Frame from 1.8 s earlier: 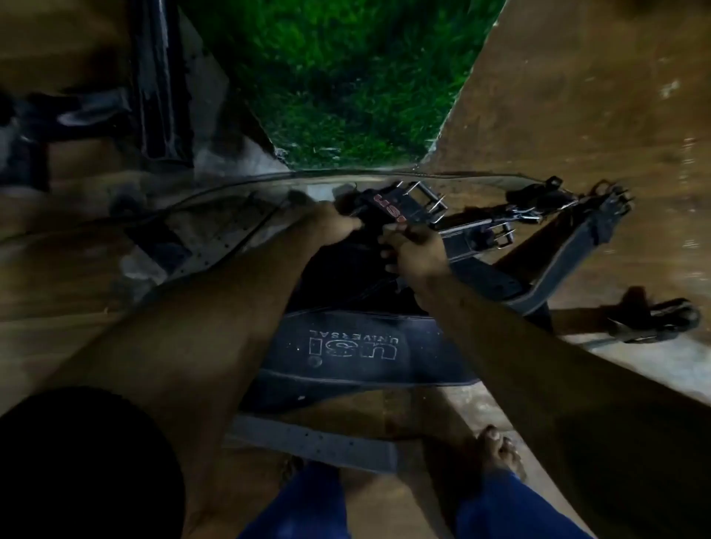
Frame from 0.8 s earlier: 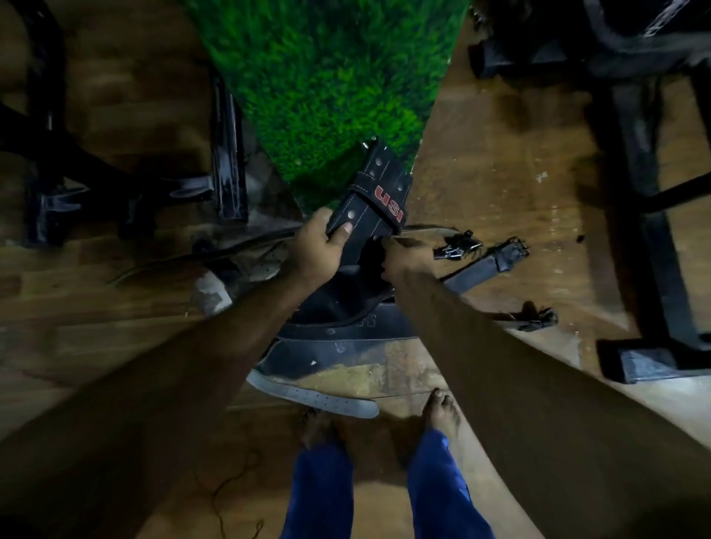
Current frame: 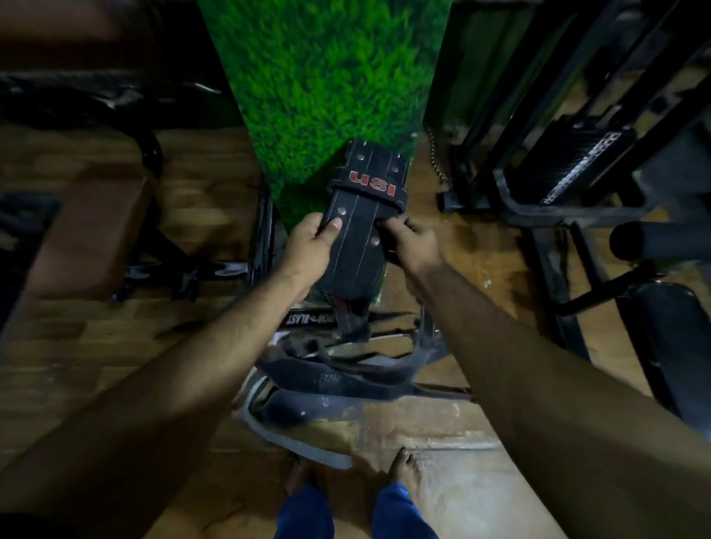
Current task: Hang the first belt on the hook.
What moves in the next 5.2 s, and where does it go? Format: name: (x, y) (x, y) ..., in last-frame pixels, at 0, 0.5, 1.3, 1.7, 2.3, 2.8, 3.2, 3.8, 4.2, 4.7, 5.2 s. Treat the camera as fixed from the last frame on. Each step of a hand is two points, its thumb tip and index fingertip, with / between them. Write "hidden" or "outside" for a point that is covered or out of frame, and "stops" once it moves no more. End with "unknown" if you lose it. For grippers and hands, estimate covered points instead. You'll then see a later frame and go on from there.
wide black belt with red USI logo: (353, 283) (320, 274) outside outside outside outside outside outside outside outside (33, 221)
left hand: (343, 214)/(344, 222) (295, 71)/(309, 77) unknown
right hand: (380, 227)/(385, 231) (353, 95)/(342, 93) unknown

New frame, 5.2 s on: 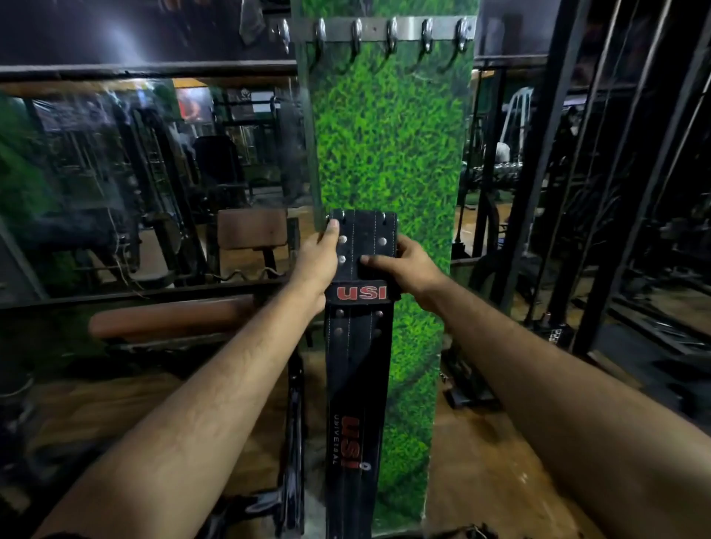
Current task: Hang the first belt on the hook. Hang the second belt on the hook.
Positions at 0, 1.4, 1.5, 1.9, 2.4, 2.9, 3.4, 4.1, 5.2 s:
wide black belt with red USI logo: (355, 417) (449, 274) (448, 272) (449, 272) (444, 281) (429, 285) (420, 296) (430, 346) (430, 346)
left hand: (336, 221)/(349, 236) (448, 45)/(451, 68) (445, 54)/(449, 77) (456, 100)/(457, 116) (456, 193)/(457, 199) (436, 288)/(439, 292) (432, 356)/(432, 369) (425, 448)/(415, 456) outside
right hand: (364, 260)/(368, 246) (488, 55)/(472, 81) (481, 62)/(467, 88) (490, 93)/(472, 122) (473, 189)/(468, 198) (456, 282)/(453, 290) (447, 349)/(447, 357) (450, 427)/(457, 432) outside

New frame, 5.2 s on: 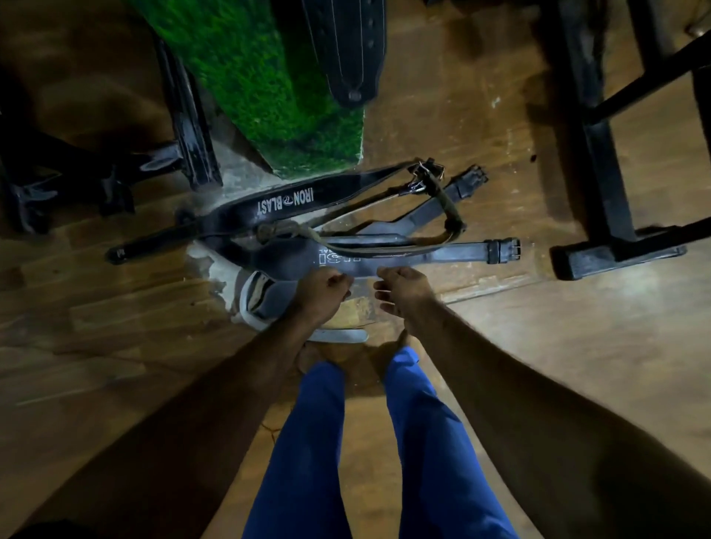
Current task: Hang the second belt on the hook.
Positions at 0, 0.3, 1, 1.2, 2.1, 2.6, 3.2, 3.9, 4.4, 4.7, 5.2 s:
plain black belt with white stitching: (339, 211) (339, 211) (339, 211) (339, 211) (333, 215) (334, 222) (277, 152) hidden hidden hidden hidden
black Tenstar belt with star logo: (350, 247) (350, 247) (367, 250) (365, 249) (332, 270) (332, 270) (332, 270) (332, 270) hidden hidden hidden
left hand: (350, 276)/(350, 288) (372, 276)/(369, 283) (372, 237)/(370, 236) (373, 241)/(368, 238) (347, 213)/(348, 211) (341, 223)/(346, 213) (316, 69)/(320, 79) unknown
right hand: (380, 269)/(377, 276) (389, 274)/(385, 278) (381, 255)/(386, 247) (379, 249)/(378, 248) (366, 217)/(374, 219) (362, 210)/(360, 216) (340, 68)/(312, 105) unknown

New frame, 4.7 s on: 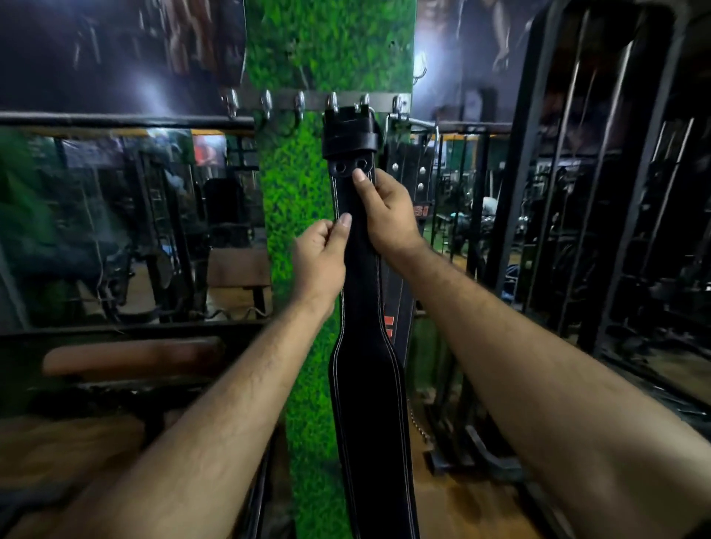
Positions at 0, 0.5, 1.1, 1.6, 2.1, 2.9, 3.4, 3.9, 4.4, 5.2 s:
plain black belt with white stitching: (369, 389) (347, 372) (349, 386) (339, 400) (324, 393) (300, 392) (240, 422) (242, 429) (276, 426) (344, 331)
left hand: (347, 210)/(340, 247) (362, 264)/(348, 283) (352, 340)/(352, 318) (329, 199)/(342, 210) (288, 193)/(301, 201) (264, 194)/(280, 203) (272, 240)/(274, 236) (253, 211)/(257, 227) (273, 236)/(277, 244) (345, 143)/(351, 159)
right hand: (356, 175)/(369, 198) (376, 162)/(375, 191) (378, 188)/(381, 213) (326, 244)/(326, 258) (299, 361)/(312, 362) (296, 301)/(317, 325) (276, 218)/(279, 226) (267, 241)/(266, 237) (282, 249)/(319, 228) (364, 154)/(367, 172)

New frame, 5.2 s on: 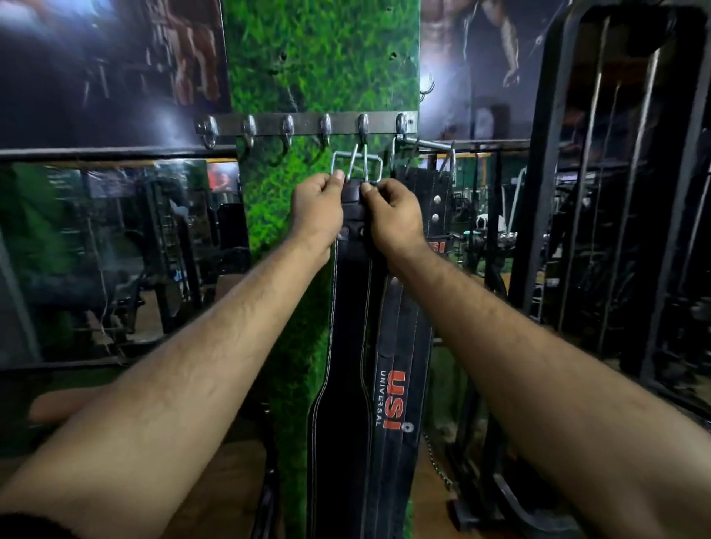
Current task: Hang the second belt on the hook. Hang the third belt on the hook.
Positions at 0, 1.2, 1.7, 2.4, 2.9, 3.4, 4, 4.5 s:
plain black belt with white stitching: (340, 411) (363, 384) (376, 387) (365, 389) (354, 424) (342, 474) (365, 412) (365, 412)
left hand: (338, 173)/(347, 192) (359, 211)/(366, 210) (368, 290)/(368, 294) (359, 426)/(359, 424) (357, 509)/(343, 527) outside outside outside
right hand: (362, 185)/(366, 206) (363, 218)/(378, 200) (371, 294)/(382, 313) (367, 433)/(365, 424) (349, 516)/(354, 511) outside outside outside

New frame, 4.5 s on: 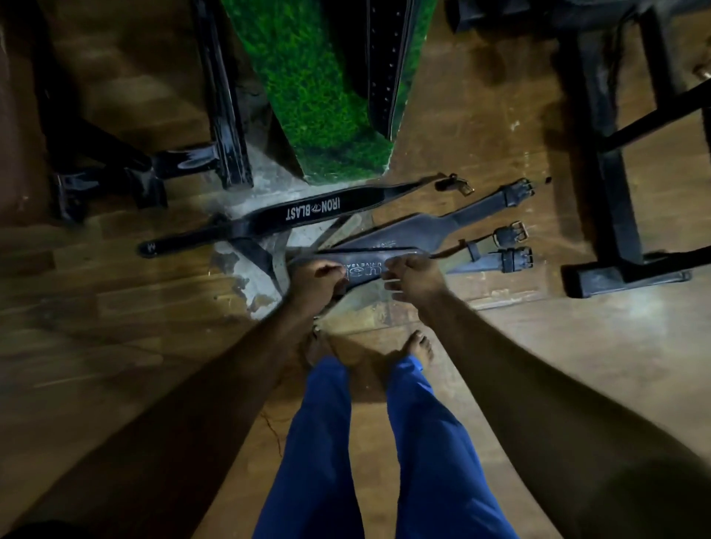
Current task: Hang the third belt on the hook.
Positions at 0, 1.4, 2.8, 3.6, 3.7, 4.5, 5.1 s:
black Tenstar belt with star logo: (361, 298) (392, 285) (506, 222) hidden hidden hidden hidden
left hand: (341, 273)/(346, 278) (397, 286)/(391, 287) unknown
right hand: (394, 266)/(388, 270) (402, 279)/(403, 282) unknown

